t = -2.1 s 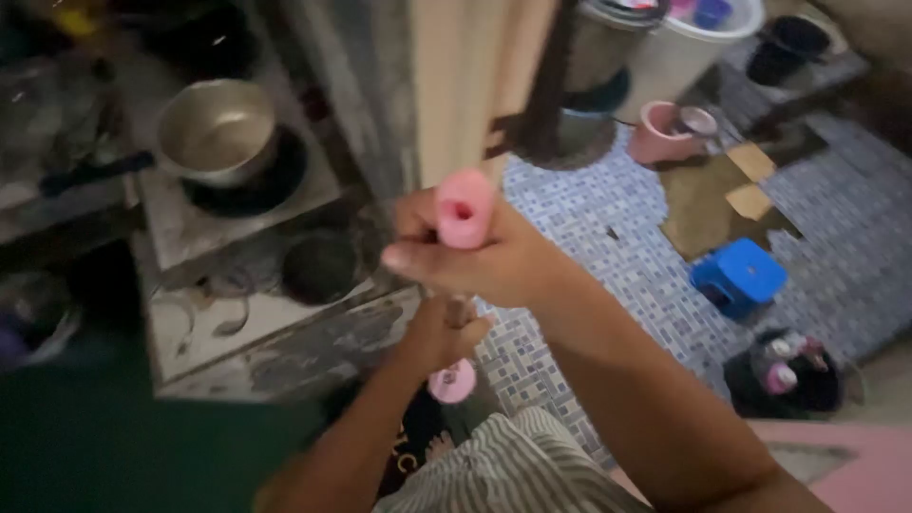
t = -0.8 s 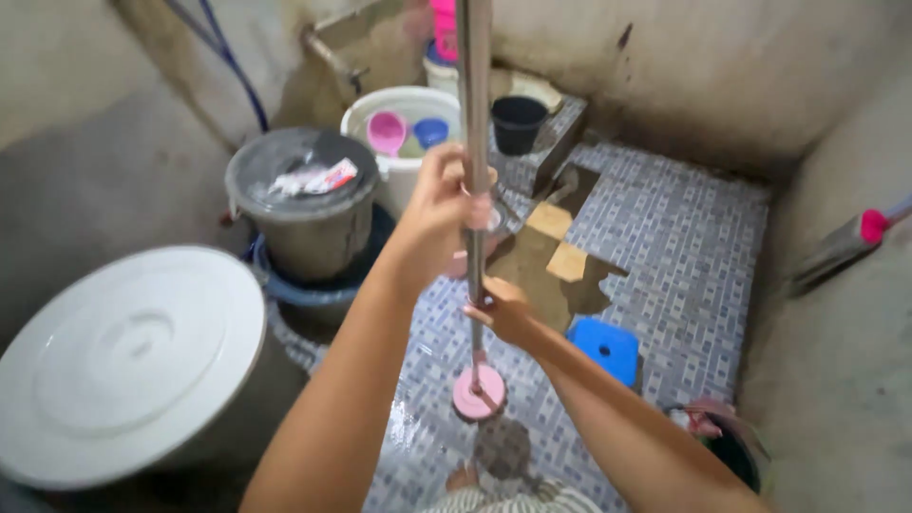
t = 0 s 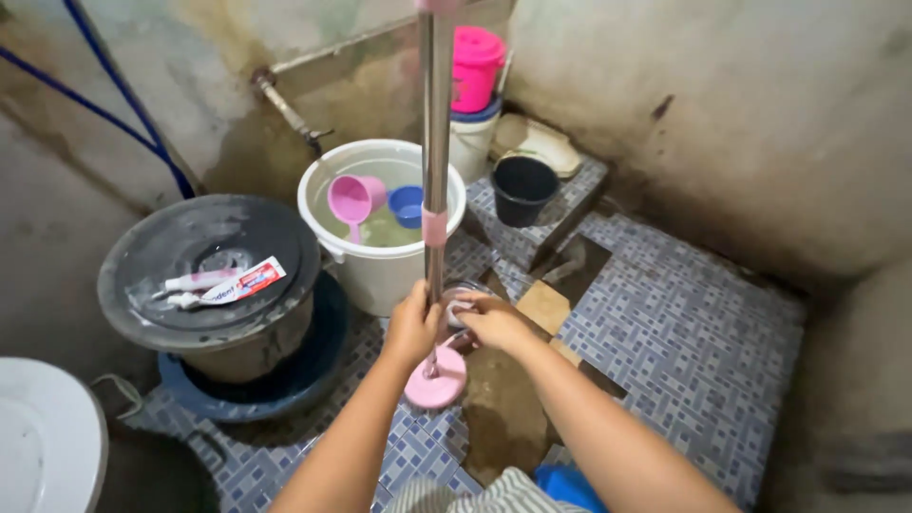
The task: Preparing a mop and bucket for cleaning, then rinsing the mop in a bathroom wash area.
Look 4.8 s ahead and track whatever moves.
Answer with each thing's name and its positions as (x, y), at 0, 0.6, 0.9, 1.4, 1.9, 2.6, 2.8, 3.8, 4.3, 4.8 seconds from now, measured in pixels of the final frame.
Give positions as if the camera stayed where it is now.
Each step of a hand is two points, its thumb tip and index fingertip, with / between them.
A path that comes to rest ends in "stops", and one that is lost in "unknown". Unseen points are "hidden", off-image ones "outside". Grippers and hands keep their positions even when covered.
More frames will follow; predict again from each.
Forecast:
spin mop with steel pole and pink head: (435, 249) (415, 153) (398, 142) (367, 113) (373, 95) (363, 197) (383, 185) (447, 138) (452, 171) (447, 211)
left hand: (440, 306)/(432, 298) (426, 181)/(416, 176) (406, 162)/(394, 158) (390, 138)/(377, 140) (384, 91)/(366, 96) (387, 160)/(381, 172) (396, 172)/(389, 180) (465, 94)/(462, 111) (458, 124)/(460, 140) (450, 168)/(452, 184)
right hand: (458, 315)/(451, 301) (430, 206)/(430, 217) (406, 197)/(405, 209) (409, 207)/(388, 205) (461, 261)/(420, 242) (424, 244)/(403, 240) (430, 237)/(416, 233) (433, 158)/(420, 161) (439, 199)/(432, 209) (440, 243)/(434, 243)

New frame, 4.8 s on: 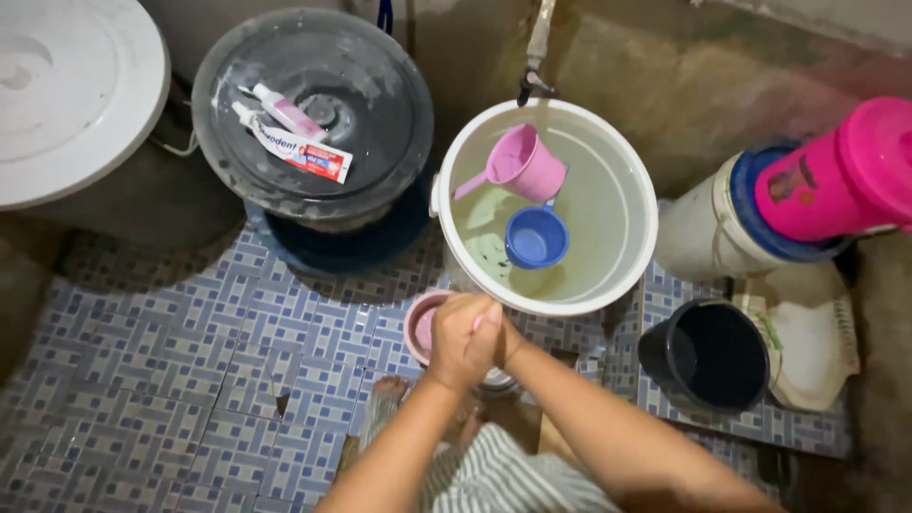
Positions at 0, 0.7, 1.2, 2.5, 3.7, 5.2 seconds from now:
spin mop with steel pole and pink head: (477, 326) (479, 314) (453, 306) (468, 292) (383, 177) (319, 318)
left hand: (498, 315)/(486, 328) (494, 284)/(489, 290) (471, 314)/(458, 333) (433, 345)/(418, 293) (324, 301)/(274, 233) (279, 272)/(274, 265)
right hand: (459, 329)/(456, 321) (457, 303)/(450, 300) (431, 328)/(421, 329) (442, 299)/(457, 303) (353, 294)/(353, 263) (284, 278)/(304, 256)

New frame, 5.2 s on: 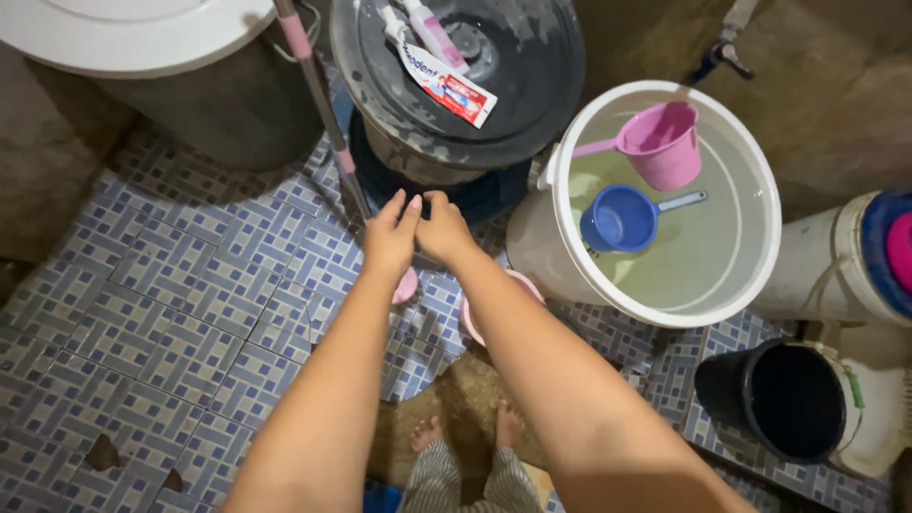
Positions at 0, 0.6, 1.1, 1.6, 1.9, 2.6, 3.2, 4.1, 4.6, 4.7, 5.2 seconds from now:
pink mop bucket with spinner basket: (499, 306) (499, 306) (499, 306) (499, 306) (519, 321) (510, 356) (533, 380) (584, 419) (604, 418) (610, 408) (616, 409)
left hand: (419, 201)/(403, 192) (517, 311)/(502, 296) (548, 343)/(537, 335) (529, 362)/(491, 365) (526, 366)/(504, 354) (485, 377)/(474, 367) (505, 368)/(494, 360) (572, 350)/(558, 348) (594, 342)/(581, 340) (597, 337)/(586, 335) (617, 350)/(606, 346)
right hand: (412, 210)/(431, 191) (503, 315)/(512, 297) (537, 349)/(545, 328) (549, 347)/(560, 325) (557, 330)/(572, 309) (555, 358)/(562, 353) (579, 370)/(590, 371) (655, 398)/(660, 400) (687, 394)/(693, 393) (692, 389)/(698, 393) (686, 386)/(692, 391)

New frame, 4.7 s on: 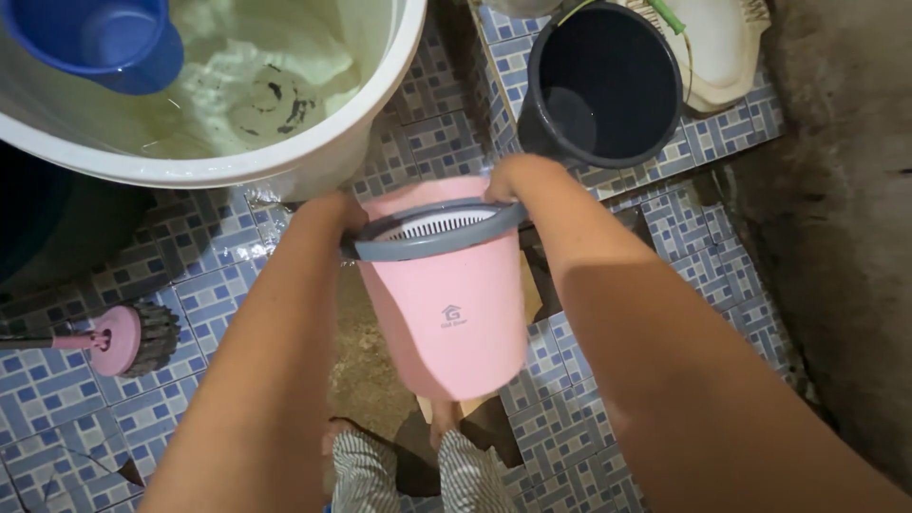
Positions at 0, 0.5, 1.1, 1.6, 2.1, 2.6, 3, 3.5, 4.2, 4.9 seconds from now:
pink mop bucket with spinner basket: (443, 292) (442, 294) (435, 300) (387, 286) (256, 317) (199, 301) (151, 313) (163, 313) stops
left hand: (363, 231)/(352, 239) (368, 239)/(358, 243) (357, 257)/(349, 255) (320, 289)/(320, 289) (252, 371)/(246, 385) (241, 353)/(232, 358) (186, 329)/(131, 334) outside outside outside
right hand: (491, 205)/(508, 198) (490, 203)/(505, 199) (474, 209)/(498, 211) (434, 258)/(437, 224) (320, 293)/(307, 266) (253, 316)/(226, 255) (210, 333)/(160, 283) outside outside outside

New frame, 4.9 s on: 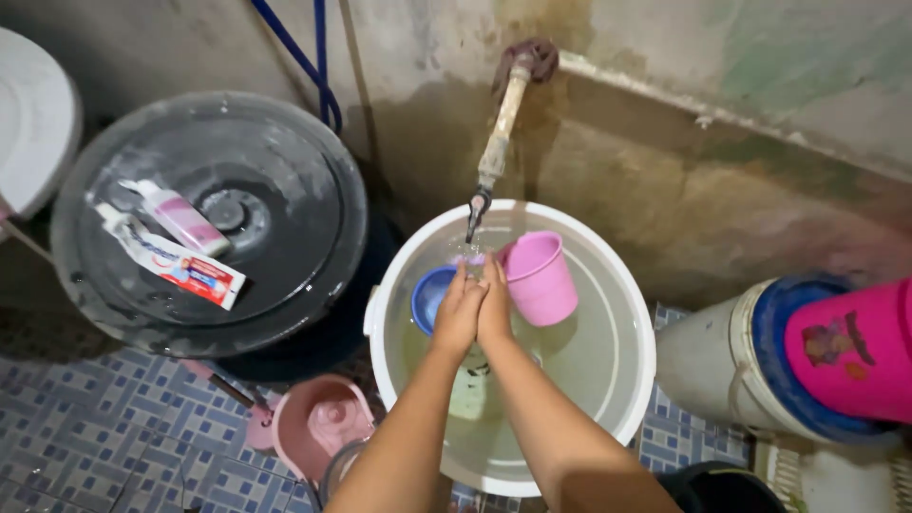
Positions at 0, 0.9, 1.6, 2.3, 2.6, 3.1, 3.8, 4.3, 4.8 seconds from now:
blue water dipper: (433, 301) (458, 319) (406, 331) (373, 326) (347, 340) (492, 328) (478, 340) (432, 338) (392, 350)
left hand: (481, 285)/(461, 266) (454, 355)/(470, 355) (382, 382)/(411, 376) (353, 390)/(381, 380) (347, 401)/(368, 390) (446, 375)/(466, 374) (468, 374)/(481, 381) (418, 387)/(440, 385) (371, 408)/(392, 404)
right hand: (476, 275)/(488, 250) (462, 355)/(478, 357) (390, 384)/(400, 378) (344, 398)/(371, 402) (325, 417)/(349, 406) (453, 376)/(475, 381) (469, 377)/(483, 376) (428, 387)/(433, 394) (354, 427)/(381, 412)

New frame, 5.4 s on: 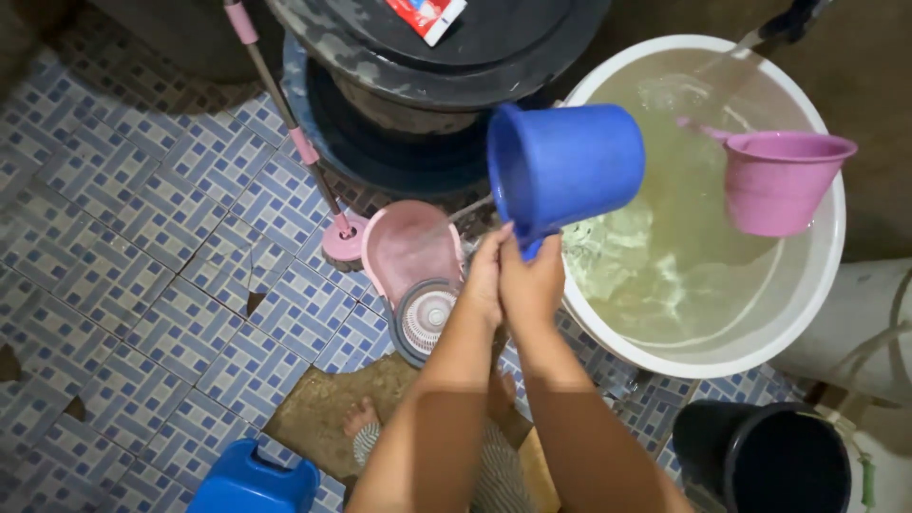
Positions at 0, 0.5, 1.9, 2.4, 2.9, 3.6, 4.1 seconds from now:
blue water dipper: (563, 165) (656, 224) (554, 199) (523, 188) (534, 174) (659, 231) (648, 168)
left hand: (503, 226)/(530, 225) (610, 253)/(622, 264) (528, 254)/(544, 249) (471, 258)/(501, 256) (480, 253)/(504, 253) (631, 233)/(621, 221) (439, 90)/(435, 67)
right hand: (508, 234)/(533, 225) (611, 258)/(624, 268) (546, 254)/(549, 253) (484, 250)/(507, 247) (495, 245)/(522, 238) (632, 239)/(665, 244) (458, 95)/(481, 56)

